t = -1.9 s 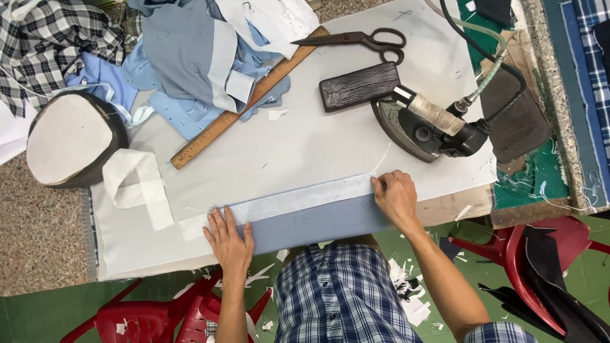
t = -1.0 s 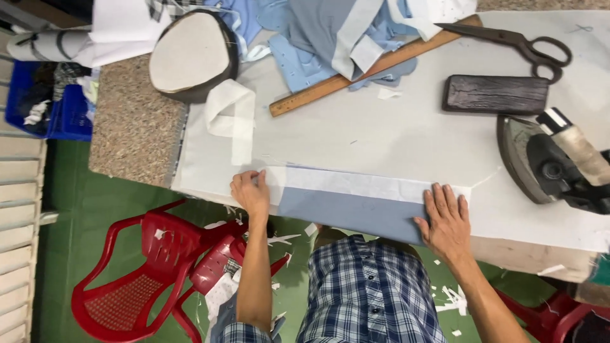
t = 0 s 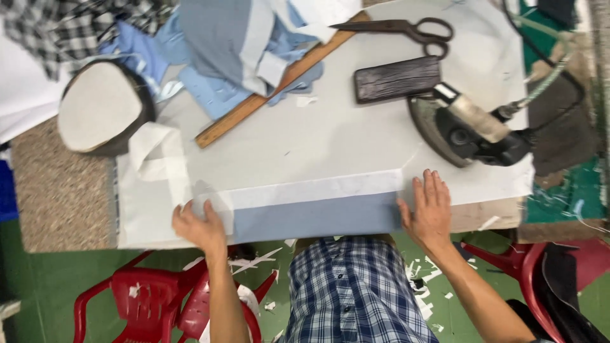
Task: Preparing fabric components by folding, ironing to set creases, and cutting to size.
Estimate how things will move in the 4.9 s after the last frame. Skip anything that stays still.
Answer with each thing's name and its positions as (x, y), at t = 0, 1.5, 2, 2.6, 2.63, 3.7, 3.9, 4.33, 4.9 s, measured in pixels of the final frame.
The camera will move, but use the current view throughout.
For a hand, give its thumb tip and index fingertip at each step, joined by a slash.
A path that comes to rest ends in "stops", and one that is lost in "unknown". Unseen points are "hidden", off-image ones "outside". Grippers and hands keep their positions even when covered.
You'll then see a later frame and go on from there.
steam iron: (467, 129) (467, 129) (467, 129) (467, 129) (467, 129) (467, 129) (467, 129) (462, 124) (477, 138)
left hand: (208, 202)/(196, 203) (383, 199)/(370, 188) (386, 181)/(384, 175) (379, 195)/(378, 184) (384, 196)/(383, 185) (389, 196)/(386, 183) (346, 196)/(337, 187) (404, 201)/(388, 183) (338, 213)/(326, 202)
right hand: (400, 197)/(416, 177) (397, 184)/(394, 180) (400, 183)/(392, 170) (409, 186)/(402, 168) (409, 186)/(403, 167) (398, 201)/(393, 183) (388, 197)/(386, 173) (471, 153)/(476, 129) (457, 131)/(470, 106)

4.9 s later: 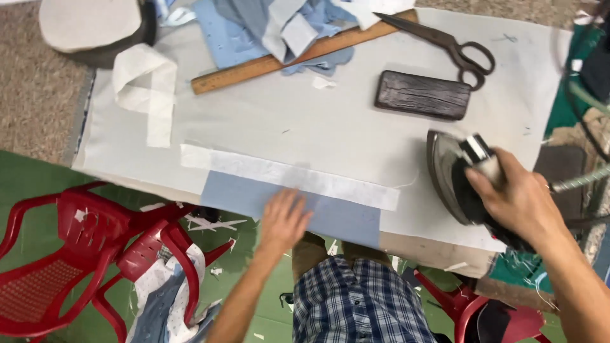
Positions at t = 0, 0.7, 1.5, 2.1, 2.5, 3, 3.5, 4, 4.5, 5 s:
steam iron: (478, 186) (355, 189) (320, 179) (348, 188) (327, 180) (291, 171) (237, 159) (239, 167) (222, 178) (211, 185)
white interfacing strip: (290, 175) (270, 173) (250, 167) (253, 170) (255, 170) (240, 167) (212, 159) (300, 182) stops
left hand: (316, 214)/(307, 199) (259, 187)/(243, 159) (192, 160)/(168, 158) (175, 165)/(168, 171) (185, 160)/(177, 166) (187, 157)/(178, 164) (173, 155)/(157, 157) (170, 190)/(152, 179) (187, 182)/(177, 154) (184, 183)/(173, 155)
right hand: (467, 175)/(488, 153) (325, 200)/(337, 180) (285, 189)/(300, 170) (317, 201)/(326, 178) (292, 194)/(303, 169) (252, 184)/(265, 161) (195, 172)/(211, 154) (196, 178)/(216, 166) (179, 164)/(207, 155) (180, 159)/(207, 168)

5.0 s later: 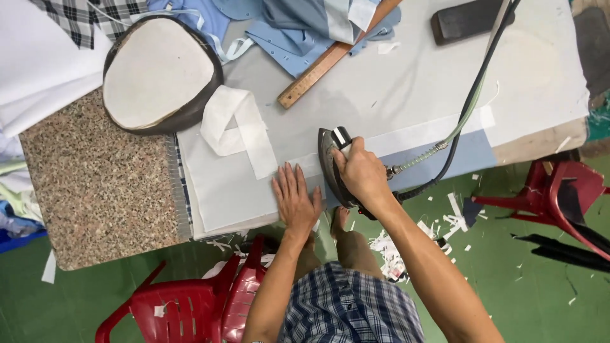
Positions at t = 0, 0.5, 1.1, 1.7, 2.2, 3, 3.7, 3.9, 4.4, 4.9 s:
steam iron: (351, 171) (345, 167) (350, 155) (437, 123) (431, 113) (522, 71) (543, 71) stops
large tailor's scissors: outside outside outside outside outside outside outside outside (554, 164) (534, 167)
left hand: (318, 187)/(299, 166) (317, 189)/(297, 166) (342, 186)/(316, 169) (430, 149)/(406, 126) (428, 149)/(404, 127) (525, 117)/(501, 98) (525, 146)/(501, 142) (521, 149)/(500, 147) (508, 152)/(498, 155) (507, 152)/(499, 155)
right hand: (333, 153)/(351, 153) (331, 145)/(348, 148) (362, 149)/(374, 144) (485, 93)/(495, 93) (488, 81)/(493, 80) outside outside outside (572, 193)/(559, 197) (551, 190)/(535, 204)

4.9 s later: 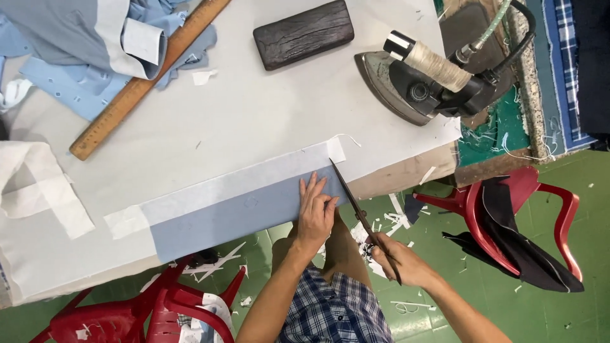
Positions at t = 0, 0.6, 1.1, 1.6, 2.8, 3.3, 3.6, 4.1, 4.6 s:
large tailor's scissors: (363, 218) (357, 218) (341, 209) (335, 209) (235, 251) (147, 306) (145, 295) (148, 296) (146, 271)
left hand: (337, 200)/(331, 203) (320, 184)/(316, 169) (308, 176)/(305, 158) (307, 176)/(305, 158) (174, 294)/(166, 292) (118, 252)/(105, 233) (113, 252)/(99, 235) (118, 250)/(101, 233) (122, 249)/(106, 232)
right hand: (371, 249)/(371, 256) (363, 249)/(356, 250) (337, 239)/(338, 235) (330, 236)/(331, 239) (245, 291)/(250, 281) outside (130, 336)/(147, 325) (142, 336)/(155, 332) (138, 312)/(160, 310)

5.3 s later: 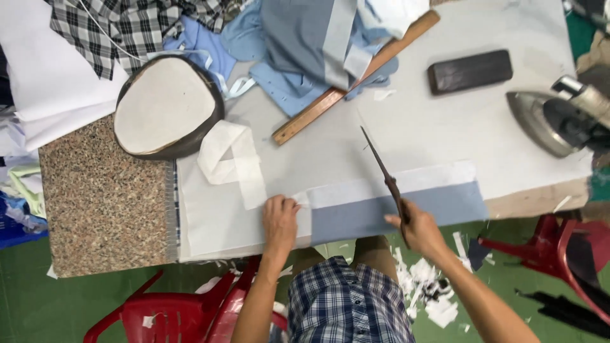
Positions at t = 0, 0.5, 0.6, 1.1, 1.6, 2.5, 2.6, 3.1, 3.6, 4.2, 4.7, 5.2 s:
steam iron: (562, 119) (562, 119) (562, 119) (534, 126) (538, 125) (350, 184) (342, 184) (337, 187) (355, 187) (469, 171) (542, 155) (533, 121)
large tailor's scissors: (391, 184) (430, 128) (414, 124) stops
dark wooden pressing block: (470, 72) (470, 72) (470, 72) (468, 71) (454, 126) (259, 211) (258, 210) (267, 255) (313, 229) (406, 185) (423, 144) (404, 110)
left hand: (298, 208)/(294, 206) (348, 304)/(331, 290) (370, 279)/(355, 268) (485, 92)/(492, 62) (486, 136)/(481, 106) (275, 217)/(252, 210) (273, 217)/(250, 210) (285, 262)/(263, 261) (337, 241)/(313, 233) (434, 199)/(440, 172) (453, 158)/(461, 131) (449, 163)/(441, 150)
right hand: (384, 225)/(398, 208) (446, 143)/(435, 124) (444, 136)/(426, 122) outside (598, 99)/(589, 82) (318, 212)/(331, 195) (309, 211)/(321, 194) (318, 216)/(330, 200) (349, 210)/(359, 198) (507, 165)/(516, 160) outside (602, 103)/outside

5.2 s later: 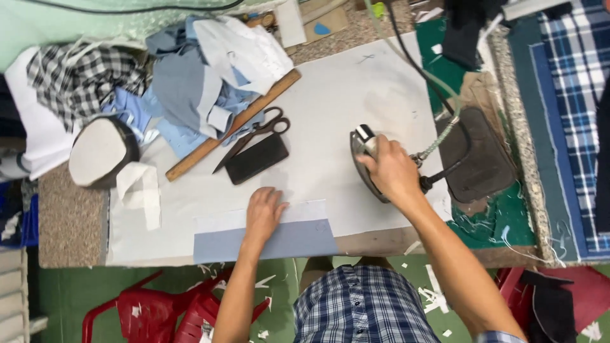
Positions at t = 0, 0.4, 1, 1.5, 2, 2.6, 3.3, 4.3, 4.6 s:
dark wooden pressing block: (256, 158) (256, 158) (256, 158) (256, 158) (253, 158) (248, 143) stops
grey-blue fabric piece: (267, 241) (269, 241) (165, 207) (86, 143) (100, 144) stops
white interfacing strip: (272, 215) (262, 215) (130, 167) (90, 159) (114, 169) stops
light blue fabric piece: (181, 138) (181, 138) (181, 138) (159, 136) (229, 153) (287, 227) (217, 255) (249, 233) (255, 240)
left hand: (285, 205)/(279, 193) (240, 223)/(231, 206) (88, 194)/(82, 196) (94, 172)/(72, 164) (259, 201)/(254, 175) (256, 225)/(254, 219) (166, 269)/(161, 260) (217, 261)/(198, 242) (214, 270)/(205, 257)
right hand: (359, 164)/(380, 144) (327, 201)/(316, 182) (153, 159)/(153, 143) (150, 113)/(156, 112) (251, 138)/(254, 139) (227, 214)/(230, 207) (267, 247)/(265, 244) (290, 263)/(291, 240) (292, 271)/(295, 249)

